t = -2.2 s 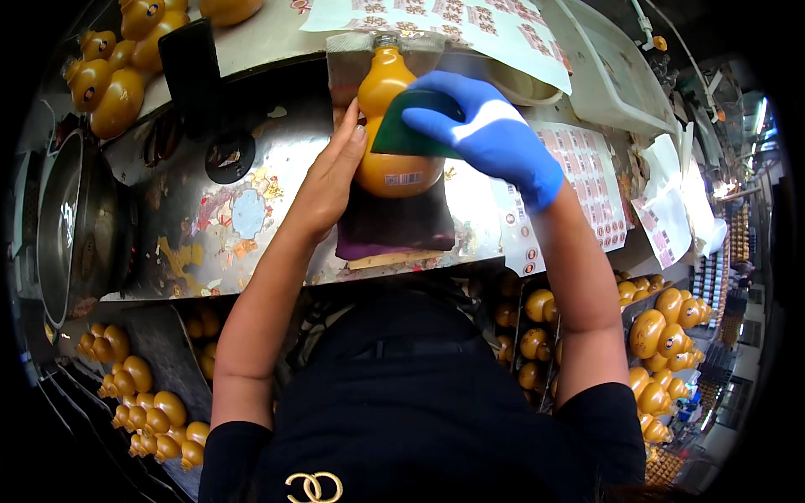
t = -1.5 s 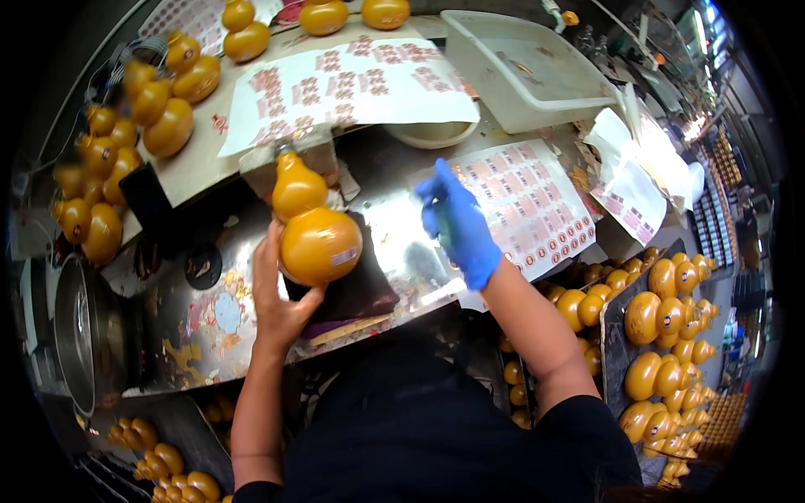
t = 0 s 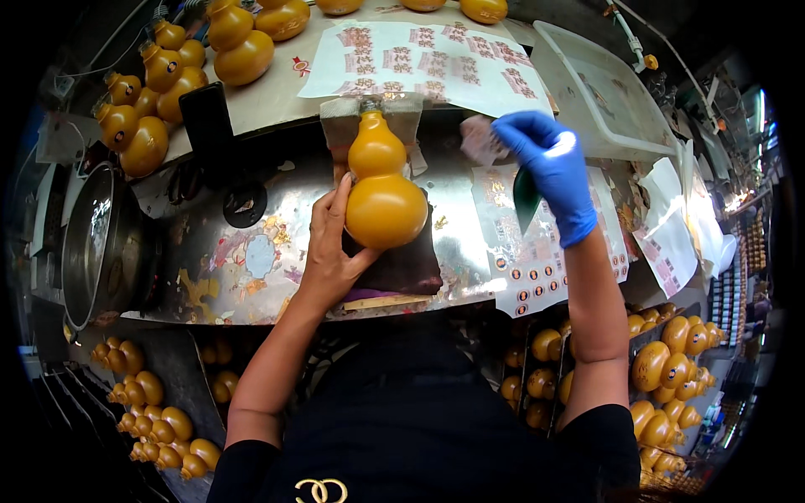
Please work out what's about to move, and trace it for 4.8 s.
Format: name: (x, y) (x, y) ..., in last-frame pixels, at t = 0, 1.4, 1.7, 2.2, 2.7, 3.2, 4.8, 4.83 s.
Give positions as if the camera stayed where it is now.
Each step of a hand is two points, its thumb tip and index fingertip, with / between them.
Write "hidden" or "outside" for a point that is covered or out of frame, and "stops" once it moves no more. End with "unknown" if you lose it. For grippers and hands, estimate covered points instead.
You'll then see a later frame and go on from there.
green squeegee card: (525, 199) (452, 274) (452, 276) (449, 277) (419, 234) (431, 237) (441, 244) (442, 244)
gold lettering decal: (482, 140) (386, 200) (385, 201) (385, 203) (381, 202) (387, 208) stops
left hand: (382, 245)/(349, 177) (368, 224)/(354, 174) (369, 223)/(356, 175) (370, 227)/(354, 177) (370, 222)/(355, 174) (371, 225)/(356, 177) (360, 206)/(360, 181) (359, 204)/(360, 181)
right hand: (504, 134)/(500, 128) (407, 218)/(417, 188) (409, 217)/(416, 188) (402, 220)/(413, 191) (417, 243)/(431, 225) (433, 238)/(442, 230) (412, 193)/(400, 203) (414, 191)/(401, 202)

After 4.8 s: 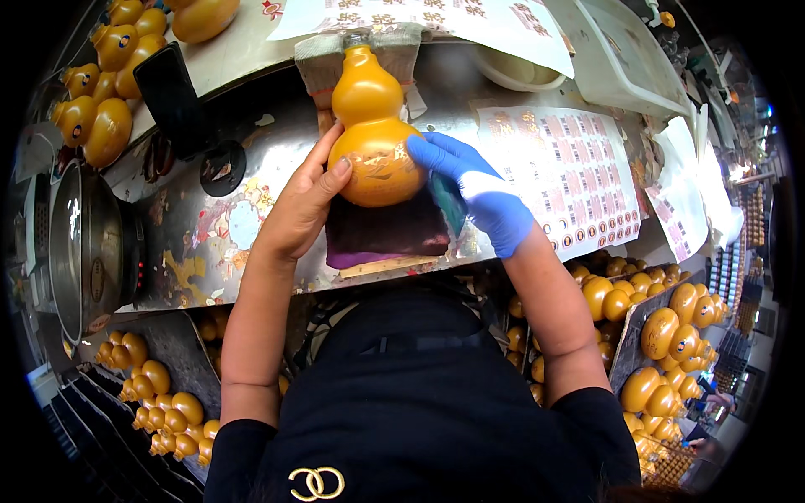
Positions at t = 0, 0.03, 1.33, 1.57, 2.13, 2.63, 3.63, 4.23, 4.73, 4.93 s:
green squeegee card: (447, 199) (447, 199) (448, 190) (446, 188) (432, 151) (438, 136) (384, 200) (349, 217) (407, 225) (417, 185)
left hand: (348, 159)/(348, 129) (346, 158)/(347, 129) (343, 141)/(350, 122) (332, 137)/(342, 118) (332, 142)/(336, 108) (329, 135)/(336, 109) (329, 129)/(345, 113) (343, 129)/(362, 109) (337, 133)/(347, 111) (359, 180)/(339, 121)
right hand: (411, 140)/(396, 151) (412, 138)/(396, 150) (413, 134)/(396, 148) (424, 131)/(402, 149) (447, 143)/(443, 122) (440, 132)/(453, 118) (399, 225)/(377, 217) (376, 242)/(356, 234) (426, 224)/(418, 223) (421, 201)/(411, 160)

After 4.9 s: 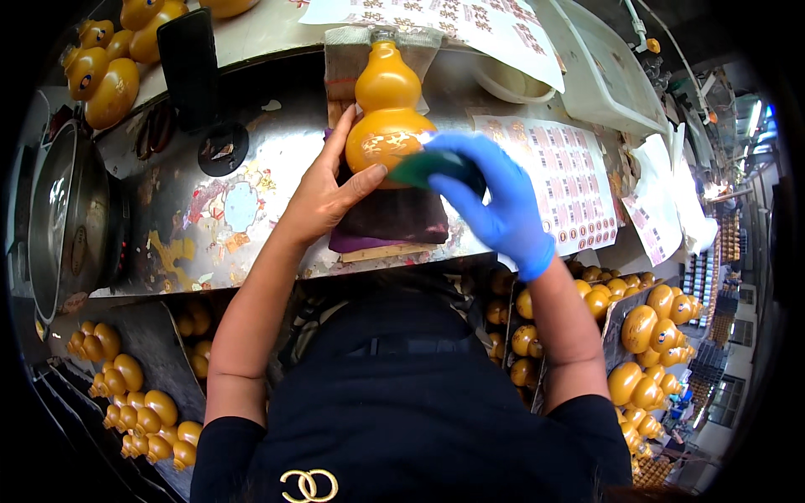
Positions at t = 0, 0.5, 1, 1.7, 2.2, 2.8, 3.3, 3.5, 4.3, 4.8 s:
green squeegee card: (434, 170) (419, 105) (385, 102) (440, 182) (531, 288) (528, 225) (511, 121) (482, 106) (460, 160) (459, 161)
small round logo decal: hidden hidden hidden hidden hidden hidden (421, 91) (394, 93) (387, 91) (384, 89)
left hand: (378, 162)/(353, 110) (399, 198)/(355, 108) (394, 194)/(360, 114) (366, 192)/(334, 93) (305, 155)/(296, 111) (303, 143)/(295, 101) (349, 86)/(356, 73) (369, 83)/(369, 69) (381, 88)/(370, 72) (377, 81)/(372, 73)
right hand: (435, 186)/(431, 145) (422, 109)/(421, 79) (392, 99)/(381, 72) (474, 176)/(459, 160) (561, 258)/(556, 256) (586, 249)/(584, 246) (431, 83)/(430, 76) (394, 82)/(400, 74) (397, 86)/(402, 102) (395, 83)/(401, 103)

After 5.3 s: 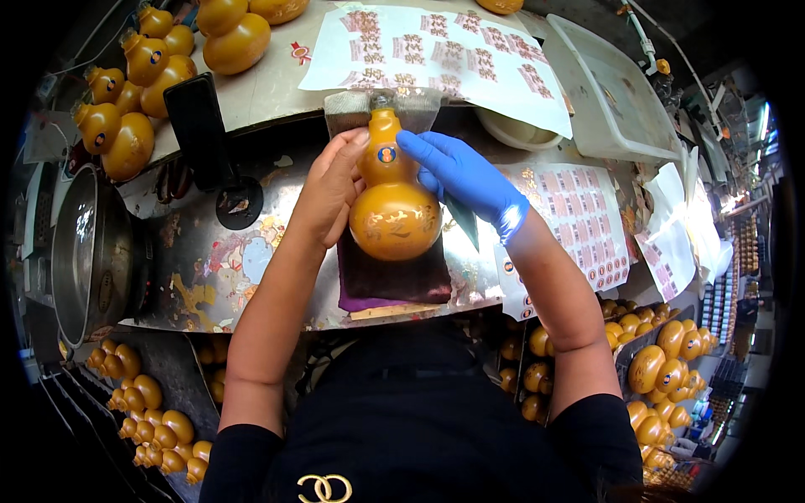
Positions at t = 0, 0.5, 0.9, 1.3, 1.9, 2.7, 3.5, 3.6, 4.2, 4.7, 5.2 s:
yellow gourd-shaped bottle: (392, 196) (392, 196) (391, 198) (392, 197) (393, 195) (398, 197) (396, 197) (395, 199) (389, 197) (374, 281) outside
green squeegee card: (463, 220) (465, 219) (462, 222) (459, 221) (467, 194) (399, 134) (388, 155) (398, 175) (398, 111) (500, 147) (337, 173)
small round logo decal: (387, 153) (386, 155) (385, 158) (385, 159) (389, 155) hidden hidden (388, 151) (380, 160) (384, 281) outside
left hand: (374, 142)/(375, 133) (376, 146)/(376, 133) (377, 158)/(375, 135) (374, 143)/(381, 138) (365, 146)/(383, 134) (400, 170)/(386, 135) (353, 132)/(382, 132) (362, 128)/(386, 132) (375, 126)/(386, 137) (368, 240)/(345, 205) outside
right hand: (396, 147)/(407, 168) (397, 148)/(405, 163) (392, 158)/(402, 162) (392, 149)/(400, 159) (469, 123)/(441, 147) (397, 131)/(389, 110) (411, 155)/(397, 140) (423, 193)/(408, 185) (400, 109)/(397, 93) (520, 131)/(499, 111) (349, 162)/(327, 144)

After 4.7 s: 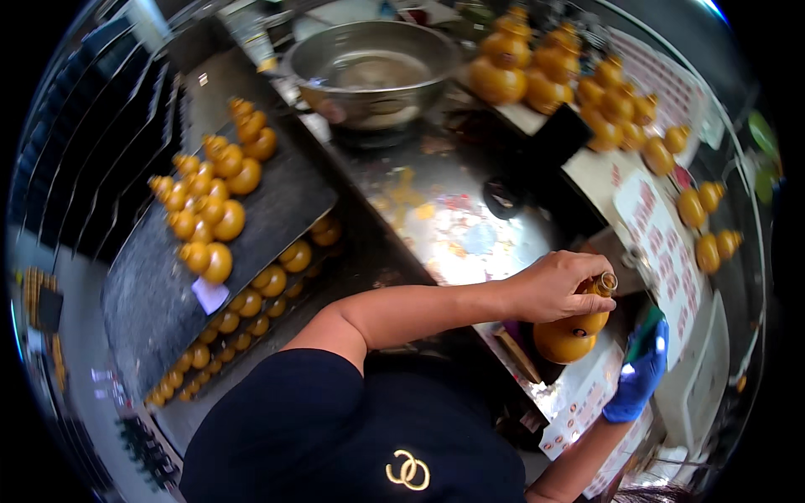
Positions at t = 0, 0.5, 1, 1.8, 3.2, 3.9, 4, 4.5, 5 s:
yellow gourd-shaped bottle: (572, 327) (168, 295) (152, 305) (140, 297) hidden hidden hidden hidden hidden
green squeegee card: (643, 337) (582, 259) (536, 253) (549, 297) (569, 356) (551, 379) (551, 381) (549, 417) (542, 465)
small round logo decal: (580, 332) (167, 284) hidden hidden hidden hidden hidden hidden hidden
yellow gourd-shaped bottle: (209, 262) (209, 262) (209, 262) (205, 251) (350, 46) (569, 258) (578, 291) (586, 292) (590, 292)
left hand: (606, 305)/(604, 280) (142, 255)/(144, 254) (130, 292)/(127, 301) (183, 239)/(181, 237) (354, 37)/(353, 30) (616, 191)/(611, 192) (627, 238)/(629, 229) (557, 310)/(608, 293) (563, 314)/(609, 290)
right hand: (660, 338)/(660, 318) (600, 263)/(593, 240) (552, 239)/(540, 222) (564, 284)/(556, 269) (587, 349)/(584, 336) (559, 330)/(605, 290) (562, 330)/(603, 298) (588, 390)/(597, 383) (569, 459)/(563, 456)

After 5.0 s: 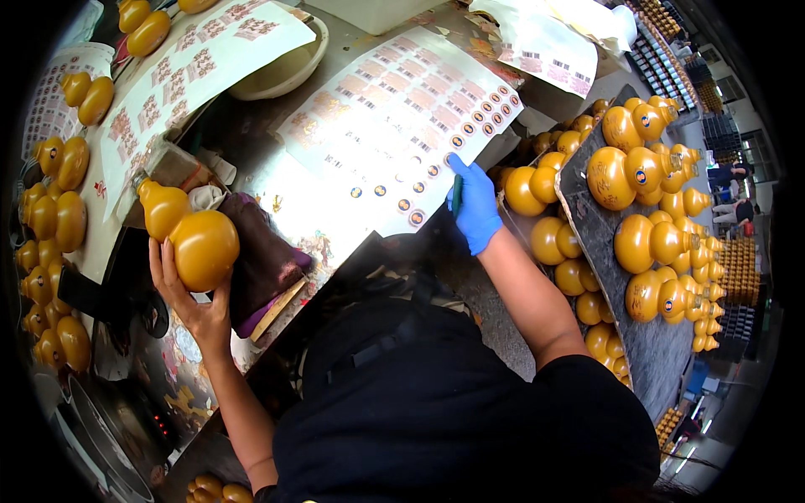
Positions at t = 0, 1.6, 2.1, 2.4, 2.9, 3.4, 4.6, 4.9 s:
green squeegee card: (457, 195) (206, 168) (253, 214) (245, 214) (248, 216) (249, 215) (243, 219) (242, 216)
yellow gourd-shaped bottle: (191, 236) (258, 215) (255, 213) (251, 212) (250, 215) stops
left hand: (222, 267)/(167, 239) (167, 229)/(156, 211) (166, 216)/(164, 200) (161, 215)/(165, 200) (161, 210)/(168, 199) (159, 214)/(167, 201) (156, 205)/(169, 196) (153, 206)/(169, 196)
right hand: (451, 159)/(449, 164) (169, 214)/(155, 190) (174, 209)/(200, 196) (167, 199)/(190, 199) (171, 200)/(190, 199) (171, 202)/(192, 199) (165, 197)/(195, 200) (164, 189)/(191, 200)

